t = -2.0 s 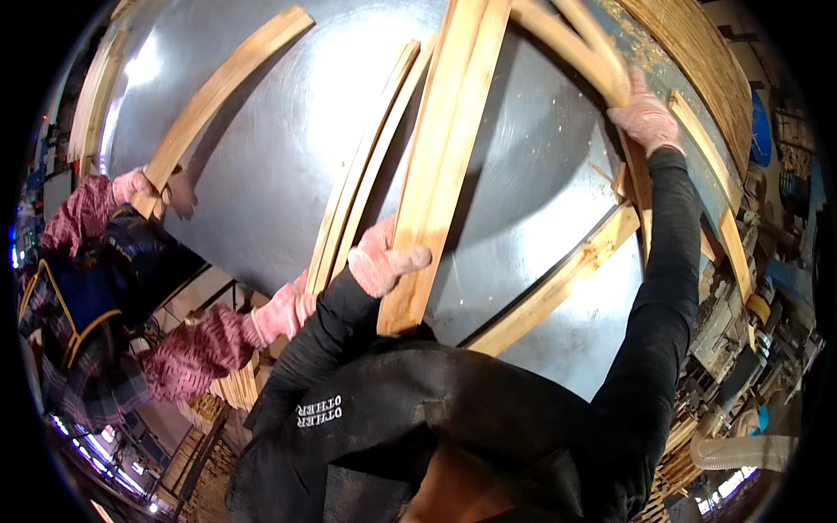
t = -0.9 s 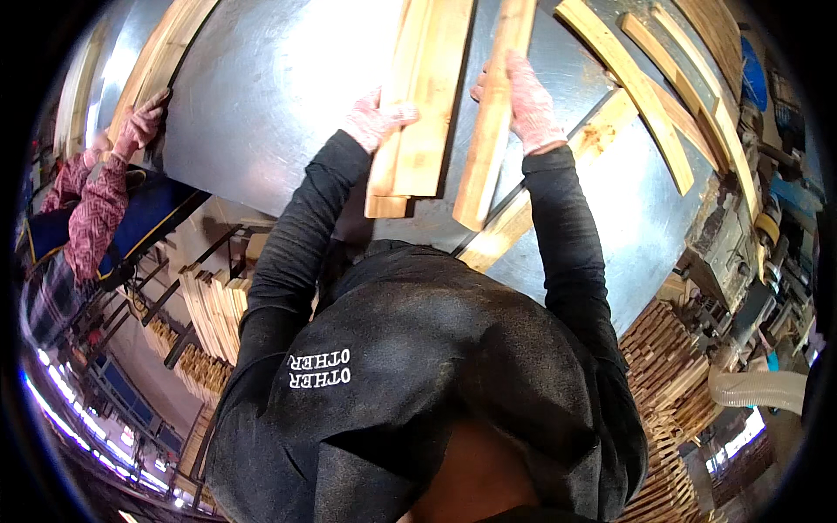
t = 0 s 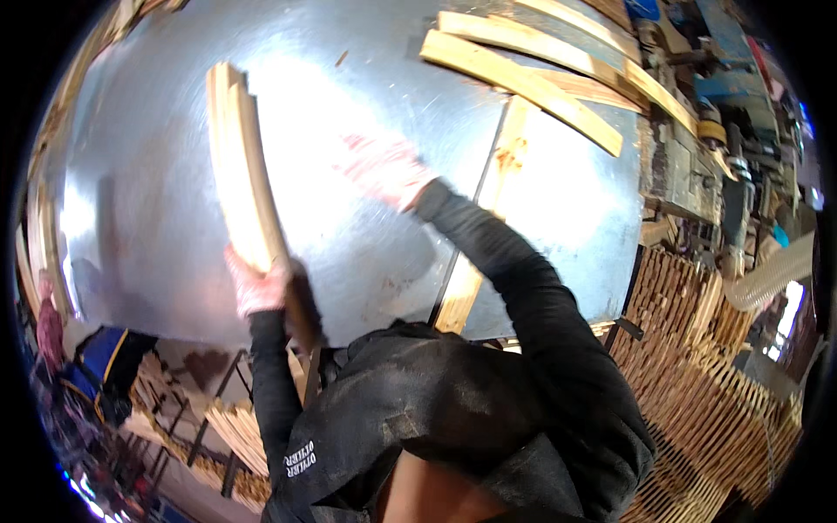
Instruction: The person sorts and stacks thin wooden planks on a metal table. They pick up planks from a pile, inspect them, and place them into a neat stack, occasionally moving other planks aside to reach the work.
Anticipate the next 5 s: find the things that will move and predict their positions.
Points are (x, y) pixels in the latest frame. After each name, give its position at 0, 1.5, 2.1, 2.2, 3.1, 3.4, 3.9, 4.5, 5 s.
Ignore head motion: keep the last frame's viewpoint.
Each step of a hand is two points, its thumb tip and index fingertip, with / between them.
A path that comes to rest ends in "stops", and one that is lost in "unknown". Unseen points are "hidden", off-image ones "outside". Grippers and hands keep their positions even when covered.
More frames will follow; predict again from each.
bunch of pale wooden planks: (238, 183) (191, 240) (190, 214) (188, 201) (188, 201) (188, 201) (188, 201) (188, 201) hidden
pale wooden plank: (256, 183) (211, 246) (204, 205) (201, 201) (201, 201) (201, 201) (201, 201) (201, 201) hidden
yellowish wooden plank: (526, 82) (270, 198) (214, 205) (212, 198) (212, 198) (212, 198) (212, 198) (212, 198) hidden
pale plank with rough brown knot: (490, 203) (400, 196) (393, 122) (375, 154) (554, 142) stops
wide plank with dark round knot: hidden hidden hidden hidden (409, 106) (425, 124) (384, 114) (467, 130) (509, 410)
tan wooden plank: hidden hidden hidden hidden (618, 58) (618, 58) outside (328, 116) (341, 159)
left hand: (278, 255)/(234, 241) (281, 235)/(264, 235) (233, 267)/(180, 270) (243, 239)/(177, 225) (242, 156)/(204, 112) (407, 192)/(395, 177) (380, 197)/(368, 185) (413, 187)/(404, 167) (337, 124)/(299, 110)
right hand: (329, 167)/(339, 132) (412, 245)/(410, 223) (455, 186)/(451, 160) (459, 166)/(438, 139) (449, 83)/(437, 66) (482, 73)/(514, 42) (450, 27)/(490, 33) (414, 256)/(424, 236) (466, 398)/(465, 399)

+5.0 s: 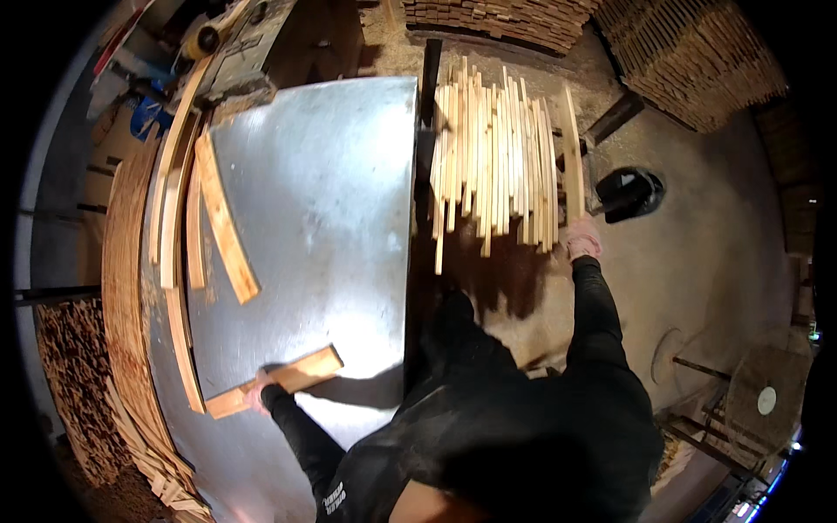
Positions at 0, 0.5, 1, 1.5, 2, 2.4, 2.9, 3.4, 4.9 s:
tan wooden plank: (279, 380) (281, 431) (264, 454) (263, 476) (279, 474) (243, 434) (167, 378) (206, 446) (290, 501)
reddish tan wooden plank: hidden hidden (168, 400) (189, 365) (181, 314) (193, 308) (183, 343) (228, 443) (281, 510)
orange-tan wooden plank: hidden hidden hidden hidden (168, 317) (218, 476) stops
light wooden plank: hidden hidden hidden hidden hidden hidden hidden (144, 327) (174, 366)
left hand: (258, 383)/(253, 407) (282, 406)/(275, 411) (291, 445)/(288, 422) (305, 475)/(281, 440) (297, 464)/(297, 452) (269, 412)/(276, 404) (227, 338)/(218, 354) (283, 443)/(280, 415) (327, 490)/(324, 486)
right hand: (557, 215)/(561, 214) (545, 187)/(549, 183) (236, 288)/(203, 279) (168, 298)/(160, 296) (266, 370)/(247, 358) (221, 316)/(198, 283) (229, 319)/(214, 297) (268, 408)/(246, 385) (186, 353)/(166, 358)

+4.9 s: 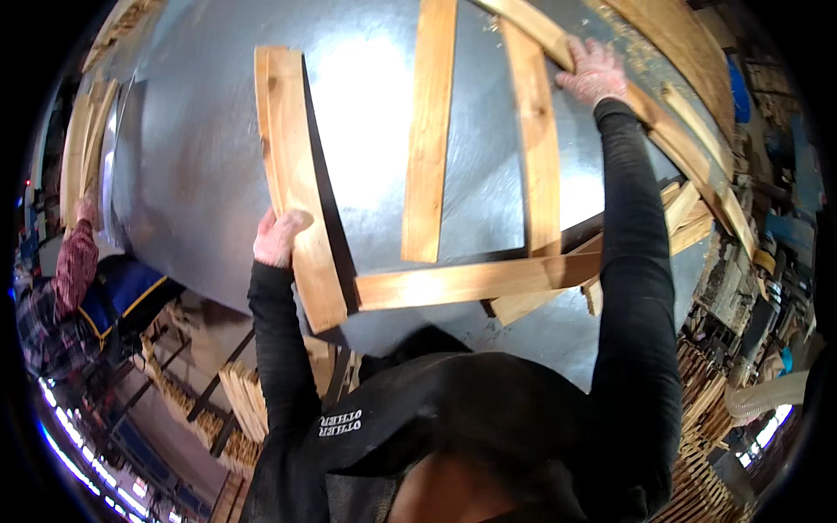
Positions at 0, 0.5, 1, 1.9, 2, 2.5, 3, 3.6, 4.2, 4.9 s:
pale plank with rough brown knot: (683, 235) (683, 235) (683, 235) (683, 235) (683, 235) (683, 235) (683, 235) (683, 235) (660, 262) (637, 308)
tan wooden plank: (298, 186) (419, 210) (244, 236) (232, 129) (232, 129) (232, 129) hidden hidden hidden hidden
reddish tan wooden plank: (281, 170) (395, 189) (224, 231) (256, 144) (256, 144) (256, 144) hidden hidden hidden hidden
orange-tan wooden plank: (429, 131) (429, 131) (429, 131) (442, 79) (391, 69) (390, 167) (161, 238) (220, 213) (344, 129) (434, 219)
long tan wooden plank: (477, 278) (477, 278) (477, 278) (477, 278) (477, 278) (470, 213) (442, 79) (310, 103) (392, 133) (392, 133)
light wooden plank: (543, 29) (537, 111) (360, 89) (459, 65) (411, 50) (400, 162) (161, 241) (226, 206) (363, 133) (450, 209)
tan plank with small knot: (538, 144) (538, 144) (538, 144) (530, 122) (513, 83) (403, 142) (179, 207) (242, 195) (364, 137) (457, 217)
pair of pale wooden planks: hidden hidden hidden hidden hidden (615, 233) (615, 233) (615, 233) (615, 233) (575, 276)
left hand: (297, 218)/(300, 208) (403, 188)/(403, 180) (243, 254)/(250, 242) (417, 103)/(403, 71) (412, 74)/(397, 43) (389, 146)/(390, 123) (192, 287)/(184, 240) (269, 299)/(245, 278) (335, 237)/(298, 202) (531, 321)/(543, 286)
right hand: (561, 75)/(568, 37) (546, 173)/(524, 157) (345, 203)/(371, 148) (560, 50)/(569, 44) (569, 29)/(587, 18) (478, 222)/(491, 168) (467, 110)/(477, 91) (325, 108)/(332, 93) (667, 223)/(687, 248) (625, 305)/(639, 289)

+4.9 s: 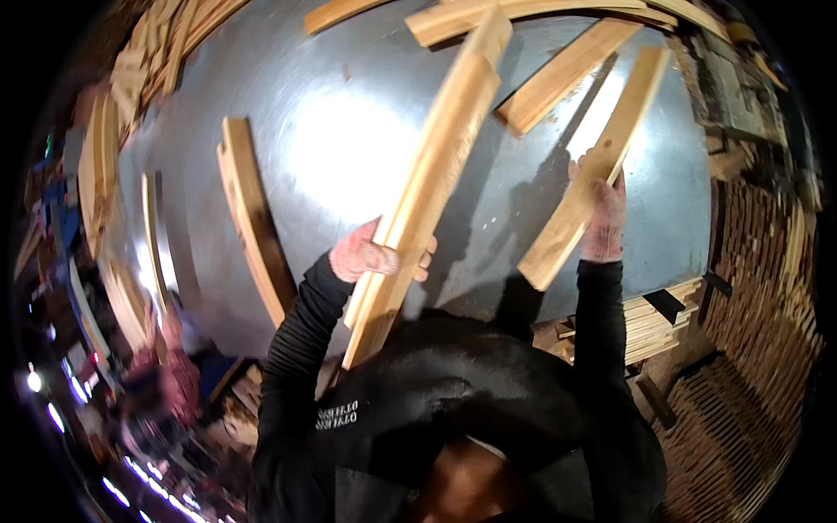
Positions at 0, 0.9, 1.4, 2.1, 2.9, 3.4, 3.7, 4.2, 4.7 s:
pale plank with rough brown knot: (595, 170) (342, 210) (278, 201) (188, 240) (188, 240) (188, 240) hidden hidden hidden
orange-tan wooden plank: (242, 229) (254, 227) (253, 224) (225, 233) hidden hidden hidden hidden hidden
light wooden plank: (251, 216) (260, 218) (258, 215) (234, 228) hidden hidden hidden hidden hidden
tan plank with small knot: (262, 216) (265, 211) (264, 210) (243, 225) hidden hidden hidden hidden hidden
pair of pale wooden planks: (429, 183) (272, 198) (273, 198) (177, 241) (177, 241) (177, 241) hidden hidden hidden
plank with knot near its end: hidden (491, 31) (491, 31) (386, 126) (229, 224) (267, 195) (282, 192) (239, 222) (151, 292)
smooth tan wooden plank: hidden hidden hidden hidden outside (399, 91) (312, 153) (253, 207) (197, 217)
yellowish wooden plank: hidden hidden hidden hidden hidden hidden hidden (396, 2) (352, 107)
tan plank with dark knot: hidden hidden hidden hidden hidden hidden hidden outside (367, 80)
left hand: (400, 253)/(432, 211) (289, 287)/(254, 284) (305, 290)/(258, 282) (377, 257)/(358, 210) (319, 289)/(341, 267) (340, 242)/(349, 239) (365, 224)/(354, 210) (287, 290)/(276, 286) (324, 242)/(308, 230)
right hand: (592, 176)/(605, 149) (356, 237)/(351, 209) (302, 202)/(294, 161) (451, 147)/(407, 74) (544, 31)/outside (404, 87)/(394, 80) (324, 121)/(325, 81) outside (442, 122)/(434, 68)

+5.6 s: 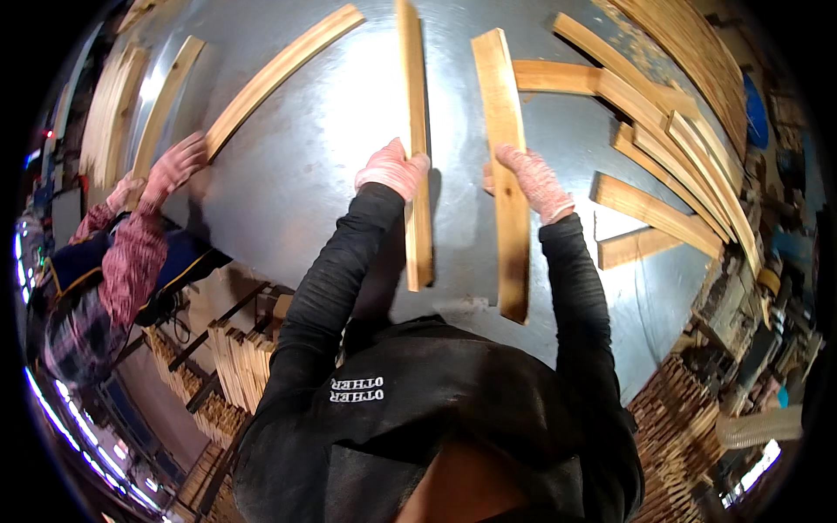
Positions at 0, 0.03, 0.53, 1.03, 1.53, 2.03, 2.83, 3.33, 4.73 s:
yellowish wooden plank: (415, 144) (410, 144) (411, 174) (268, 110) (343, 93) (343, 93) (343, 93) (343, 93) hidden
bunch of streaked wooden planks: hidden hidden (646, 101) (644, 116) (643, 234) (618, 261) (618, 261) hidden hidden
golden brown wooden plank: hidden hidden hidden (613, 65) (637, 103) (535, 150) (432, 233) (386, 88) (283, 127)
orange grained wooden plank: (562, 77) (562, 77) (562, 77) (562, 77) (562, 77) (554, 114) (421, 187) (398, 116) (296, 131)
pale knotty wooden plank: hidden hidden hidden hidden hidden (664, 196) (635, 158) (430, 132) (311, 133)
left hand: (424, 158)/(408, 155) (424, 164)/(406, 157) (405, 180)/(402, 148) (262, 175)/(240, 168) (616, 102)/(645, 61) (500, 166)/(508, 125) (422, 242)/(460, 227) (412, 158)/(432, 153) (317, 219)/(277, 185)
right hand: (499, 146)/(488, 148) (493, 143)/(488, 145) (416, 184)/(434, 178) (625, 99)/(649, 92) (552, 258)/(571, 240) (642, 254)/(684, 262) (657, 211)/(684, 189) (446, 162)/(462, 147) (489, 72)/(510, 50)

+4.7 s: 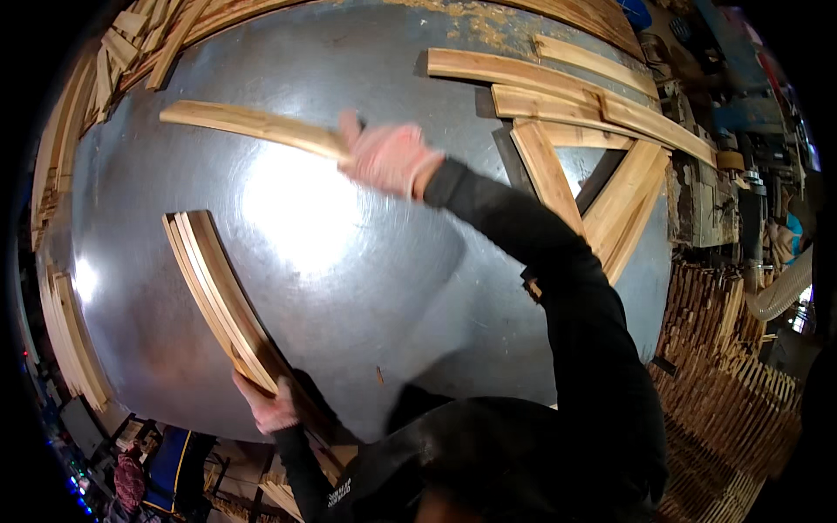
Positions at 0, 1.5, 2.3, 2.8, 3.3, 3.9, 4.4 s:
golden brown wooden plank: (209, 301) (114, 304) (114, 304) (114, 304) (114, 304) hidden hidden
orange grained wooden plank: (222, 298) (124, 298) (124, 298) (124, 298) (124, 298) hidden hidden
pale knotty wooden plank: (235, 294) (131, 293) (131, 293) (131, 293) (131, 293) hidden hidden
bunch of knotty wooden planks: hidden (434, 260) (443, 119) (439, 276) (270, 300) (237, 275) (234, 281)
pair of long and short planks: hidden (611, 247) (617, 301) (593, 294) (348, 295) (263, 278) (260, 281)
left hand: (284, 382)/(234, 371) (421, 281)/(449, 270) (425, 215)/(391, 190) (416, 340)/(417, 314) (293, 351)/(297, 332) (303, 316)/(234, 306) (294, 319)/(226, 307)
right hand: (344, 165)/(353, 126) (589, 281)/(602, 256) (591, 350)/(603, 303) (583, 332)/(570, 279) (344, 331)/(338, 294) (260, 214)/(282, 175) (400, 171)/(453, 122)

